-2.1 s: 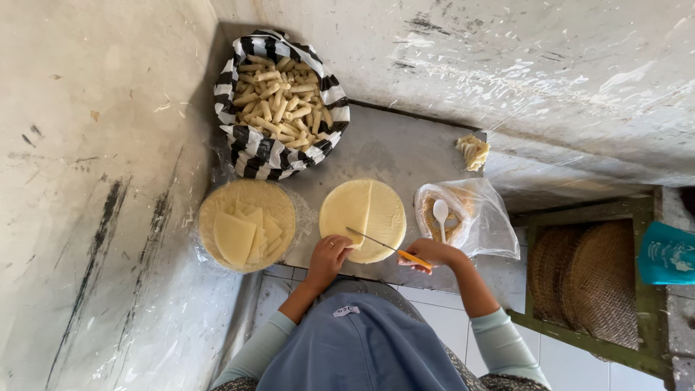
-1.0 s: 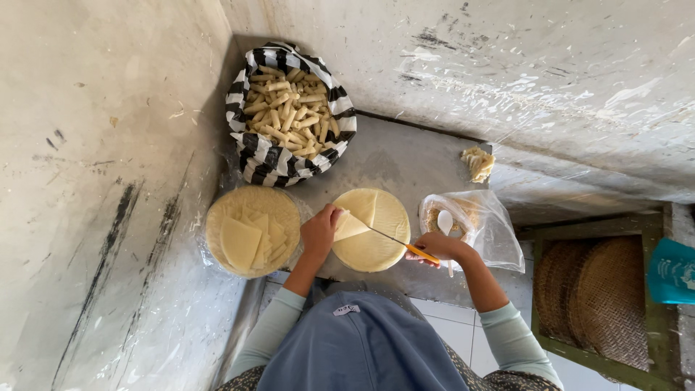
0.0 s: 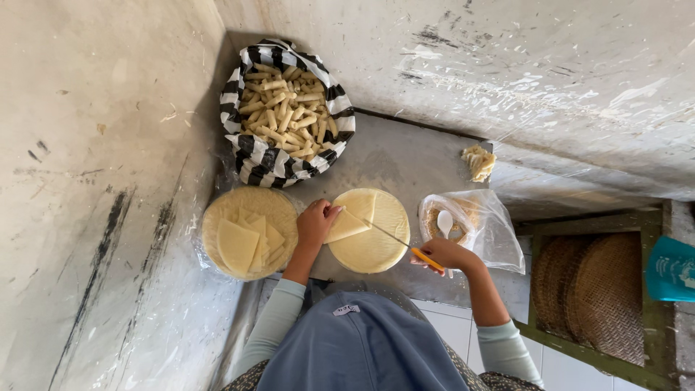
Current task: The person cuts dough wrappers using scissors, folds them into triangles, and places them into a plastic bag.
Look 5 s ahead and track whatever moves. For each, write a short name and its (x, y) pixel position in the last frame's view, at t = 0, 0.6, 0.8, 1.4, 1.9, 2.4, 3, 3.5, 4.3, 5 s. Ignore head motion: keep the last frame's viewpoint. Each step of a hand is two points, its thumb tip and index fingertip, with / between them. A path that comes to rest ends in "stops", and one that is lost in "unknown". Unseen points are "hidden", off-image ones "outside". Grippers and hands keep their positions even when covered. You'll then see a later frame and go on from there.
orange-handled scissors: (410, 248) (393, 259) (393, 259) (394, 259) (393, 259) (393, 260) (397, 269) (400, 259) (394, 265) (387, 265)
folded dough wrapper bunch: (352, 215) (351, 214) (353, 213) (352, 211) (351, 212) (353, 211) (355, 207) (395, 193) (372, 203) (354, 218)
left hand: (340, 208)/(328, 211) (330, 208)/(324, 205) (336, 246)/(341, 226) (339, 232)/(319, 221) (332, 216)/(315, 213) (344, 210)/(325, 206) (350, 209)/(340, 208) (371, 204)/(362, 199) (356, 212)/(352, 208) (350, 216)/(347, 212)
right hand: (417, 259)/(425, 267) (393, 267)/(406, 280) (393, 267)/(405, 279) (393, 265)/(406, 280) (392, 266)/(405, 280) (393, 267)/(406, 282) (399, 287)/(402, 289) (403, 301)/(388, 270) (397, 286)/(404, 287) (385, 277)/(391, 285)

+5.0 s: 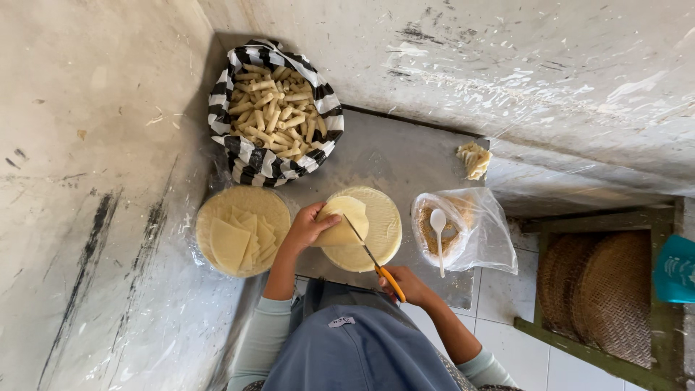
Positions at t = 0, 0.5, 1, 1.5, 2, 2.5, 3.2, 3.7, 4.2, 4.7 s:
orange-handled scissors: (378, 266) (372, 267) (372, 267) (358, 258) (355, 258) (367, 248) (341, 253) (344, 238) stops
folded dough wrapper bunch: (344, 219) (342, 231) (338, 233) (336, 234) (337, 238) (319, 219) (301, 161) (316, 166) (316, 168) (325, 178)
left hand: (339, 218)/(338, 213) (340, 226)/(341, 223) (334, 230)/(335, 228) (331, 232)/(332, 232) (333, 239)/(334, 236) (305, 215)/(313, 214) (284, 165)/(302, 161) (300, 170)/(311, 165) (305, 170)/(313, 169) (314, 180)/(321, 176)
right hand: (376, 278)/(383, 285) (374, 275)/(377, 289) (373, 276)/(382, 289) (357, 265)/(363, 278) (354, 265)/(359, 276) (370, 265)/(358, 269) (349, 274)/(334, 280) (353, 257)/(334, 263) (371, 254)/(348, 270) (362, 254)/(342, 265)

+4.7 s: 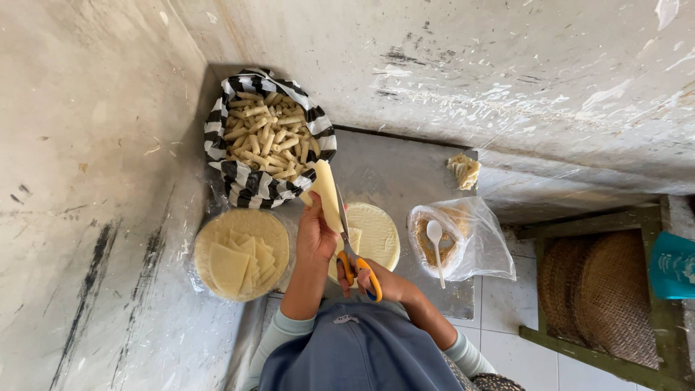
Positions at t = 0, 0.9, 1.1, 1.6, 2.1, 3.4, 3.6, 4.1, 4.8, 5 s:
orange-handled scissors: (349, 249) (354, 245) (352, 245) (359, 241) (352, 242) (332, 267) (341, 263) (404, 241) (404, 253) (397, 247)
folded dough wrapper bunch: (324, 194) (332, 199) (330, 200) (336, 202) (332, 208) (237, 259) stops
left hand: (313, 196)/(320, 192) (314, 196)/(323, 191) (314, 195)/(325, 193) (315, 198)/(326, 195) (312, 201)/(321, 200) (220, 250)/(220, 249) (226, 253)/(213, 252) (330, 239)/(319, 224) (344, 249)/(334, 237) (342, 254)/(339, 245)
right hand: (363, 267)/(343, 279) (374, 273)/(346, 273) (365, 273)/(345, 275) (367, 262)/(355, 268) (365, 264)/(341, 266) (333, 286)/(334, 285) (342, 282)/(344, 283) (400, 253)/(390, 262) (400, 262)/(391, 269) (395, 258)/(385, 266)

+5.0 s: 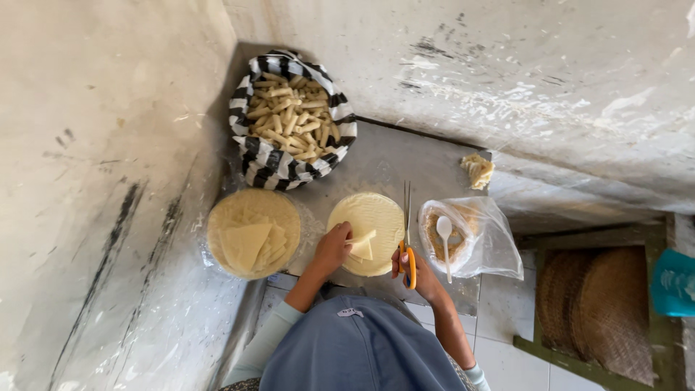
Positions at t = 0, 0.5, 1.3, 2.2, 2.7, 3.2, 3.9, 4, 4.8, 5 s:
orange-handled scissors: (407, 241) (381, 237) (421, 258) (421, 252) (425, 254) (419, 251) (422, 254) (410, 260) (402, 263) (397, 264)
triangular dough wrapper pieces: (362, 243) (246, 239) stops
stack of round dough wrappers: (370, 227) (370, 227) (370, 227) (382, 225) (388, 229) (388, 231) (364, 180) (354, 172) (328, 172) (316, 173)
left hand: (350, 245)/(348, 235) (234, 243)/(222, 231) (355, 272)/(360, 254) (369, 223)/(364, 215) (369, 224)/(385, 197) (371, 221)/(376, 214) (357, 187)/(356, 176) (345, 176)/(345, 165) (326, 190)/(319, 163) (317, 194)/(312, 167)
right hand: (404, 251)/(393, 259) (377, 246)/(373, 254) (415, 265)/(414, 273) (415, 261)/(415, 266) (418, 262)/(418, 267) (413, 260)/(414, 260) (446, 288)/(400, 284) (435, 298)/(386, 291) (437, 292)/(405, 290) (435, 296)/(402, 297)

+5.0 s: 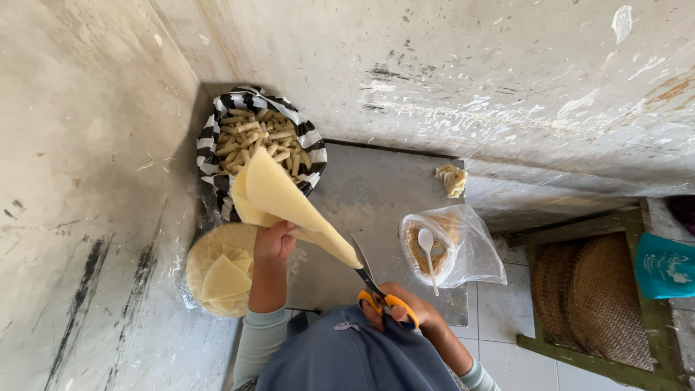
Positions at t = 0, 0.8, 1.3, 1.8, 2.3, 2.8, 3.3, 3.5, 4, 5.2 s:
orange-handled scissors: (372, 286) (364, 293) (361, 293) (354, 291) (350, 284) (361, 272) (366, 264) (383, 255) (428, 246) (419, 249)
stack of round dough wrappers: (286, 204) (281, 224) (304, 227) (313, 236) (313, 232) (327, 229) (337, 235) (339, 234) (341, 241) (328, 261)
left hand: (292, 223)/(283, 197) (291, 242)/(290, 210) (307, 247)/(302, 205) (314, 246)/(314, 211) (314, 244)/(315, 211) (324, 247)/(327, 215) (332, 250)/(335, 222) (333, 242)/(336, 223) (334, 240)/(337, 221) (344, 250)/(342, 247)
right hand: (409, 316)/(384, 318) (391, 322)/(375, 320) (395, 323)/(356, 317) (387, 325)/(345, 318) (373, 319)/(347, 317) (382, 301)/(354, 305) (397, 285)/(359, 298) (407, 282)/(375, 292) (435, 264)/(408, 272) (419, 262)/(401, 272)

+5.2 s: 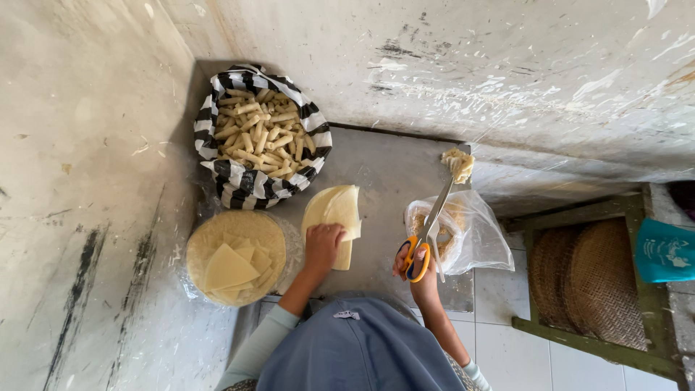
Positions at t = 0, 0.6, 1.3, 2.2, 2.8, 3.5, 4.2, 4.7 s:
orange-handled scissors: (422, 234) (418, 233) (372, 257) (364, 250) (373, 248) (370, 228) (415, 216) (424, 224)
stack of round dough wrappers: (337, 249) (337, 249) (337, 249) (337, 249) (337, 249) (337, 249) (337, 249) (324, 221)
folded dough wrapper bunch: (340, 213) (345, 207) (342, 192) (331, 184) (343, 199) (247, 236) (234, 278) (234, 278)
left hand: (345, 233)/(342, 230) (347, 204)/(333, 195) (330, 185)/(332, 182) (311, 187)/(316, 173) (326, 203)/(325, 186) (241, 239)/(216, 231) (319, 273)/(314, 254) (330, 252)/(327, 248)
right hand: (423, 247)/(403, 257) (418, 245)/(401, 255) (376, 293)/(354, 281) (385, 277)/(347, 275) (409, 282)/(359, 282) (389, 254)/(365, 261) (420, 231)/(400, 240) (427, 235)/(407, 246)

